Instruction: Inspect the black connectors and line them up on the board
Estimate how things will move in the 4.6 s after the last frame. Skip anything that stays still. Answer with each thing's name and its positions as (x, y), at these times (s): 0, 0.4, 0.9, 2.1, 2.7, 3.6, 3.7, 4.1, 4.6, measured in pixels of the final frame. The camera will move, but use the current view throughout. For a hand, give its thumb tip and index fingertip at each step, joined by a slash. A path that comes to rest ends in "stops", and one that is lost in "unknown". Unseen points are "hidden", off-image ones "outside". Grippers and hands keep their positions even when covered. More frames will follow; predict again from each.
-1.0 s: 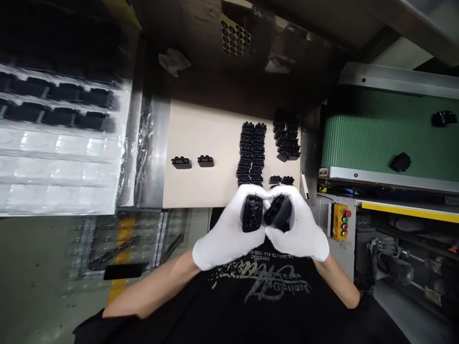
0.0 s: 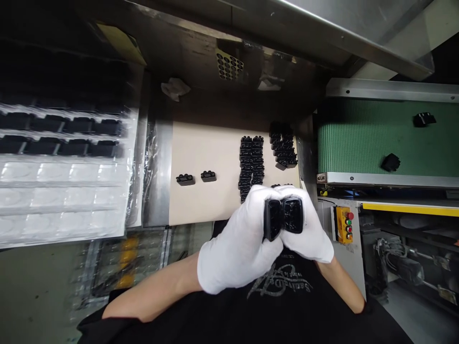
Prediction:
black connector: (272, 219) (274, 222) (276, 219) (277, 187) (277, 185) hidden hidden hidden hidden
black connector: (292, 215) (294, 217) (294, 214) (287, 182) (288, 182) hidden hidden hidden hidden
black connector: hidden hidden hidden (280, 166) (278, 159) (274, 167) (274, 172) (276, 199) hidden
black connector: hidden hidden hidden (290, 164) (291, 165) (297, 170) (296, 175) (294, 198) (292, 213)
left hand: (280, 231)/(291, 209) (279, 232)/(291, 212) (291, 228)/(290, 217) (275, 183)/(275, 183) (284, 164)/(282, 166) (284, 179)/(280, 155) unknown
right hand: (264, 226)/(275, 203) (264, 227)/(274, 211) (271, 225)/(279, 197) (291, 181)/(284, 179) (295, 168)/(292, 164) (297, 181)/(292, 161) (291, 189)/(290, 164) (288, 206)/(284, 187) (280, 220)/(278, 193)

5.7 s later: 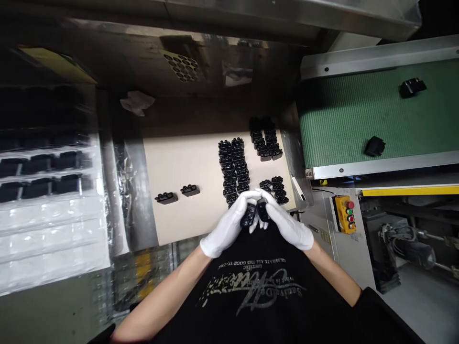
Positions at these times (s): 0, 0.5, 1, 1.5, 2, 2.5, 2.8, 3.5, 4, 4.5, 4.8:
black connector: (248, 215) (265, 169) (266, 177) (266, 175) (266, 175) hidden hidden hidden hidden hidden hidden
black connector: (263, 211) (281, 176) (276, 172) (277, 173) (277, 173) hidden hidden hidden hidden hidden hidden
black connector: (266, 158) (266, 158) (266, 158) (260, 147) (263, 152) (237, 195) (235, 220) (230, 229) (232, 228) (239, 227) (244, 232)
black connector: (277, 155) (277, 155) (277, 155) (275, 152) (280, 155) (261, 190) (255, 213) (251, 223) (251, 221) (263, 221) (269, 226)
left hand: (244, 197)/(262, 196) (275, 169)/(273, 164) (261, 177)/(264, 176) (266, 155)/(266, 154) (263, 157)/(263, 150) (255, 212)/(244, 181) (254, 232)/(240, 203) (253, 244)/(244, 199) (255, 243)/(241, 199) (260, 243)/(249, 203) (262, 246)/(254, 209)
right hand: (262, 205)/(250, 191) (279, 166)/(273, 167) (277, 175)/(268, 169) (279, 159)/(275, 150) (276, 158)/(279, 156) (252, 213)/(249, 176) (243, 240)/(242, 198) (236, 251)/(234, 200) (240, 248)/(237, 199) (251, 250)/(251, 202) (255, 252)/(257, 204)

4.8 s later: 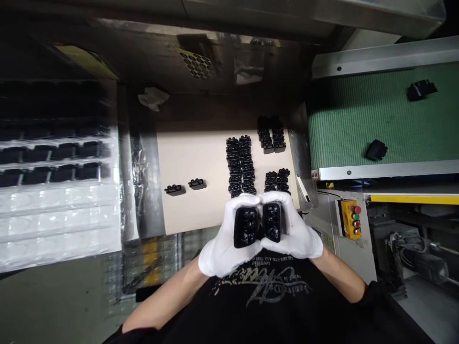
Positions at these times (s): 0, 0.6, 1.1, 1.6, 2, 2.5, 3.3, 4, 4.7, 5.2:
black connector: (247, 226) (245, 197) (265, 177) (272, 169) (272, 168) (272, 168) hidden hidden hidden hidden
black connector: (272, 222) (283, 200) (286, 156) (282, 166) (283, 168) (283, 168) hidden hidden hidden hidden
black connector: (269, 150) (269, 150) (269, 150) (269, 150) (265, 141) (271, 145) (238, 193) (242, 203) hidden hidden
black connector: (280, 148) (280, 148) (280, 148) (280, 148) (277, 145) (287, 146) (267, 188) (252, 199) (250, 195) (252, 193)
left hand: (264, 242)/(258, 204) (240, 201)/(257, 186) (281, 151)/(276, 156) (277, 167)/(277, 162) (270, 150)/(270, 145) (272, 150)/(271, 142) (260, 210)/(250, 166) (259, 213)/(242, 177) unknown
right hand: (256, 246)/(261, 200) (277, 223)/(269, 191) (286, 160)/(286, 149) (284, 169)/(277, 164) (280, 151)/(277, 145) (284, 149)/(289, 142) (271, 174)/(259, 181) (269, 180)/(247, 185) (262, 180)/(244, 182) (263, 181)/(246, 181)

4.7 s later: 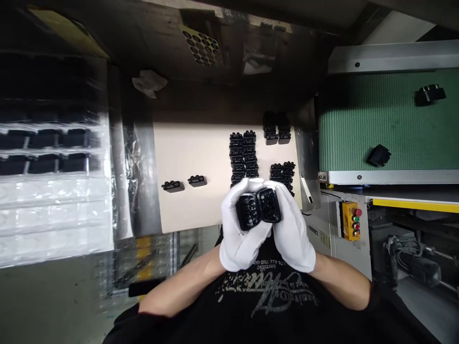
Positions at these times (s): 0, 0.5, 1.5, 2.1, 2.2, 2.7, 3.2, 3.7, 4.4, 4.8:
black connector: hidden hidden (250, 213) (256, 205) (257, 199) (268, 171) (272, 160) (271, 163) hidden hidden
black connector: (269, 204) (270, 203) (271, 208) (274, 201) (275, 193) (295, 151) (288, 156) (282, 158) hidden hidden
black connector: (379, 156) (379, 156) (379, 156) (379, 156) (379, 156) (379, 156) (379, 156) (379, 156) (376, 154) (369, 160)
right hand: (278, 186)/(257, 187) (279, 187)/(259, 185) (282, 192)/(263, 186) (282, 186)/(264, 184) (281, 182)/(265, 185) (289, 150)/(293, 146) (290, 159)/(286, 154) (284, 160)/(279, 156) (365, 150)/(370, 152) (361, 166)/(358, 159)

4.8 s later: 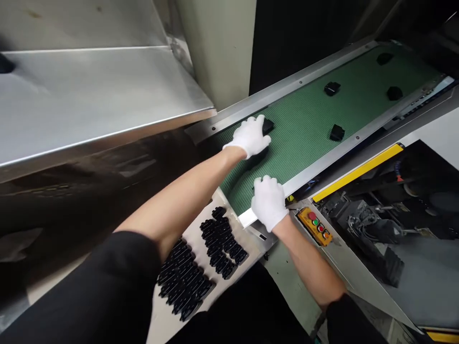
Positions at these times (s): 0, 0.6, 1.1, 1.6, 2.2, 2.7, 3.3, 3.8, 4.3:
black connector: (260, 186) (258, 206) outside outside outside outside outside outside outside
black connector: (266, 126) (220, 219) hidden outside outside outside outside outside outside
left hand: (264, 140)/(261, 121) (230, 224)/(218, 200) unknown
right hand: (260, 193)/(258, 186) (256, 214)/(256, 192) outside outside outside outside outside/(111, 343) outside outside/(127, 331)

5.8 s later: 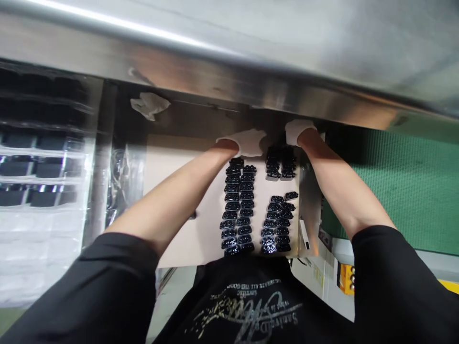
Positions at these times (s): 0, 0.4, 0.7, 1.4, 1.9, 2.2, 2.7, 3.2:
bunch of black connectors: (280, 161) (281, 164) (283, 172) (285, 175) stops
left hand: (258, 155)/(264, 146) (272, 159)/(277, 155) unknown
right hand: (273, 137)/(284, 133) (277, 150)/(282, 143) (276, 153)/(283, 150) (302, 164)/(302, 160) (302, 191)/(304, 176) (305, 188)/(306, 173) (289, 157)/(286, 151) (301, 171)/(302, 157)

